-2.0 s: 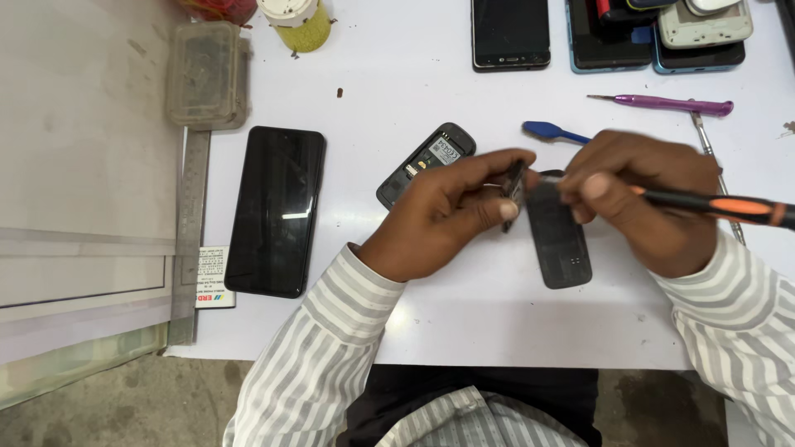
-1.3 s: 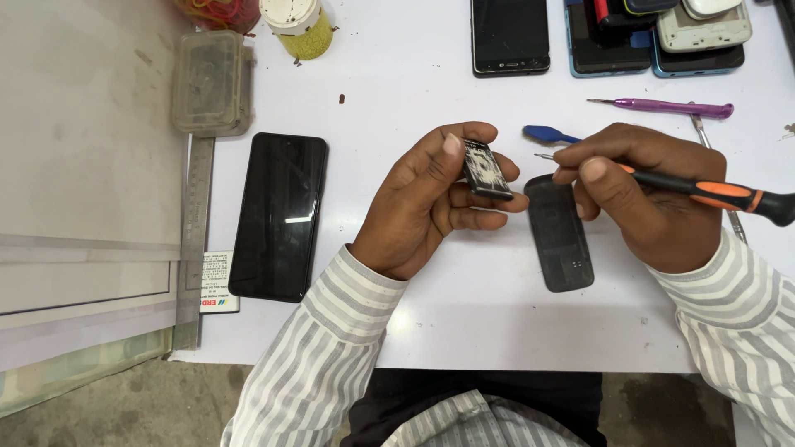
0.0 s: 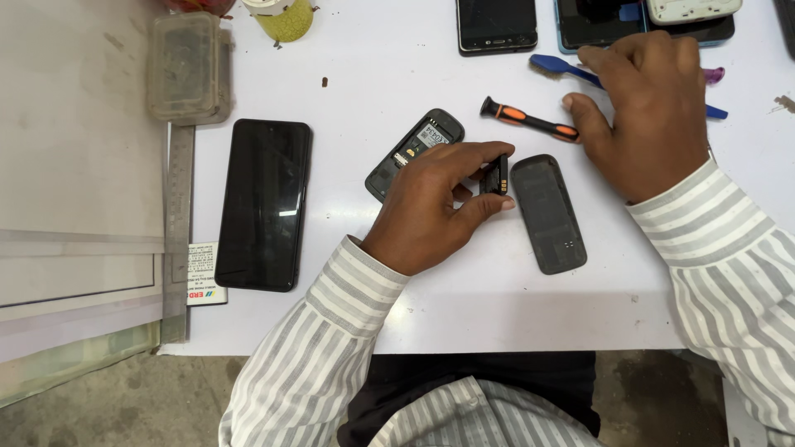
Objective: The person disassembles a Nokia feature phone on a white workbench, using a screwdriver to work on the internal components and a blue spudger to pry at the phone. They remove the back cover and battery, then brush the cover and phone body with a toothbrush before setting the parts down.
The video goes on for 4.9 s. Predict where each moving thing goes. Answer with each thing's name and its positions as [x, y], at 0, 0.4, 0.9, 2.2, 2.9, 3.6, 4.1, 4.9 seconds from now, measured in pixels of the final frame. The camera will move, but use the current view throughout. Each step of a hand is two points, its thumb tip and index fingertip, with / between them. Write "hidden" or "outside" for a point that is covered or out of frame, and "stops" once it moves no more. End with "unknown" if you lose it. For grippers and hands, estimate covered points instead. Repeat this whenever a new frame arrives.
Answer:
black phone battery: [497, 176] [491, 167] [486, 162] [488, 171] [487, 171] [487, 171] [490, 171] [480, 160]
blue toothbrush: [590, 77] [621, 103] [584, 149] [595, 149] [599, 150] [597, 153] [605, 135] [597, 146]
left hand: [510, 207]/[511, 150] [511, 197]/[503, 139] [507, 195]/[503, 140] [505, 199]/[503, 141] [504, 196]/[503, 140] [504, 199]/[503, 141] [508, 204]/[494, 142] [504, 183]/[485, 128]
right hand: [579, 106]/[589, 73] [595, 103]/[584, 86] [529, 183]/[525, 161] [533, 167]/[533, 153] [533, 165]/[535, 151] [531, 171]/[534, 159] [553, 128]/[557, 115] [540, 148]/[538, 139]

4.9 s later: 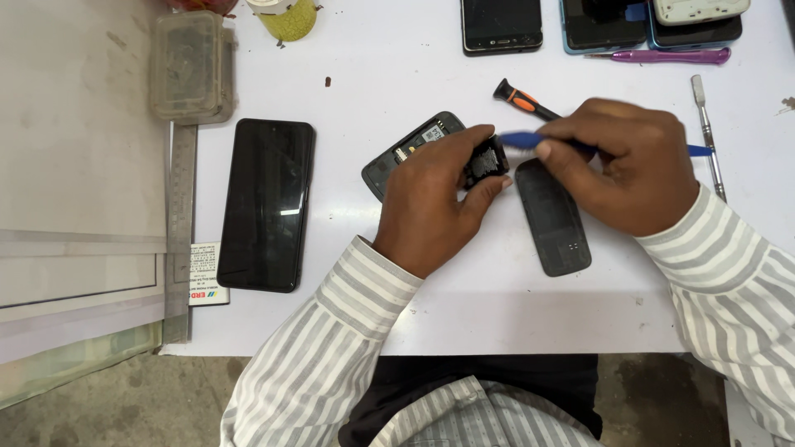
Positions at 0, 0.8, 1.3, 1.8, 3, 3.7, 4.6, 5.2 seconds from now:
black phone battery: [486, 161] [488, 182] stops
orange and black screwdriver: [547, 114] [556, 120] [651, 101] [572, 160] [565, 163] [562, 164] [588, 178] [586, 169]
blue toothbrush: [602, 147] [664, 104] [652, 95] stops
black feature phone body: [412, 149] [415, 148] [422, 116] [450, 94] [465, 88] stops
dark grey phone back cover: [553, 217] [553, 217] [553, 217] [553, 217] [553, 217] [553, 217] [546, 216] [623, 104]
left hand: [508, 183]/[489, 128] [425, 170]/[398, 135] [430, 120]/[421, 79] [467, 104]/[469, 56] [478, 106]/[485, 69] stops
right hand: [544, 149]/[542, 140] [574, 113]/[583, 85] [597, 94]/[619, 95] [547, 168]/[547, 142] [536, 163]/[538, 142] [531, 161]/[529, 141] [555, 194]/[547, 183] [564, 179]/[551, 163]

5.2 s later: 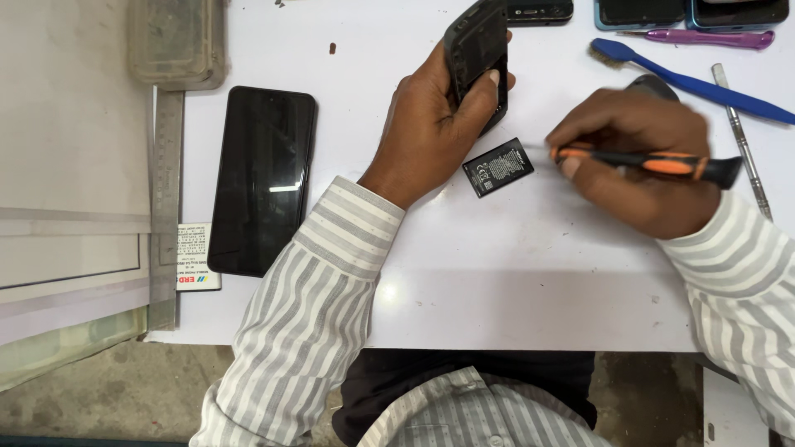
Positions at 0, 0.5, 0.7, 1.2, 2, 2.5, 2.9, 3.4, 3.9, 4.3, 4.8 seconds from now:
orange and black screwdriver: [627, 160] [598, 154] [593, 160] [589, 158] [588, 159] [589, 162] [583, 160] [588, 159] stops
dark grey phone back cover: [651, 89] [683, 123] stops
right hand: [578, 167]/[565, 150] [550, 146]/[548, 122] [550, 153]/[546, 129] [547, 152]/[543, 126] stops

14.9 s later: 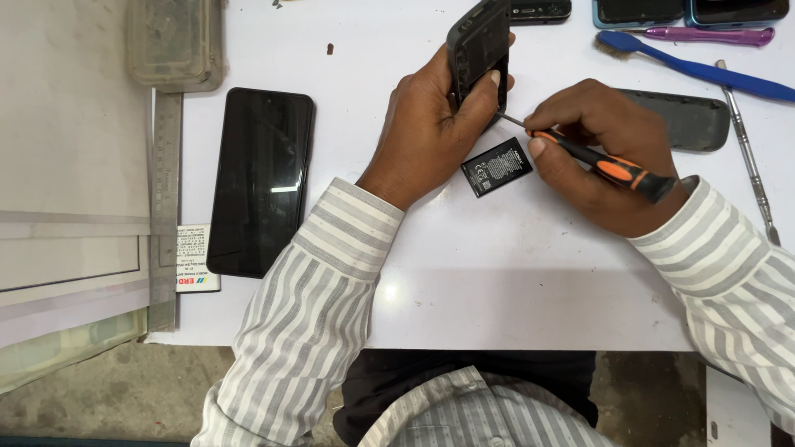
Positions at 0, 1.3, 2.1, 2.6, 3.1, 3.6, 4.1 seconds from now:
orange and black screwdriver: [585, 154] [589, 156] [590, 151] [603, 127] [612, 122] [669, 99] [634, 110]
black feature phone body: [479, 62] [479, 62] [480, 63] [477, 63] [476, 65] [469, 75] [461, 76]
left hand: [498, 81]/[506, 43] [494, 82]/[503, 42] [496, 81]/[505, 41] [491, 80]/[502, 42] [491, 78]/[503, 46] [489, 74]/[485, 55] [441, 59]/[420, 10]
right hand: [537, 146]/[540, 129] [538, 145]/[542, 130] [539, 140]/[544, 125] [548, 121]/[551, 112] [557, 111]/[563, 107] [615, 79]/[611, 87] [591, 99]/[590, 78]

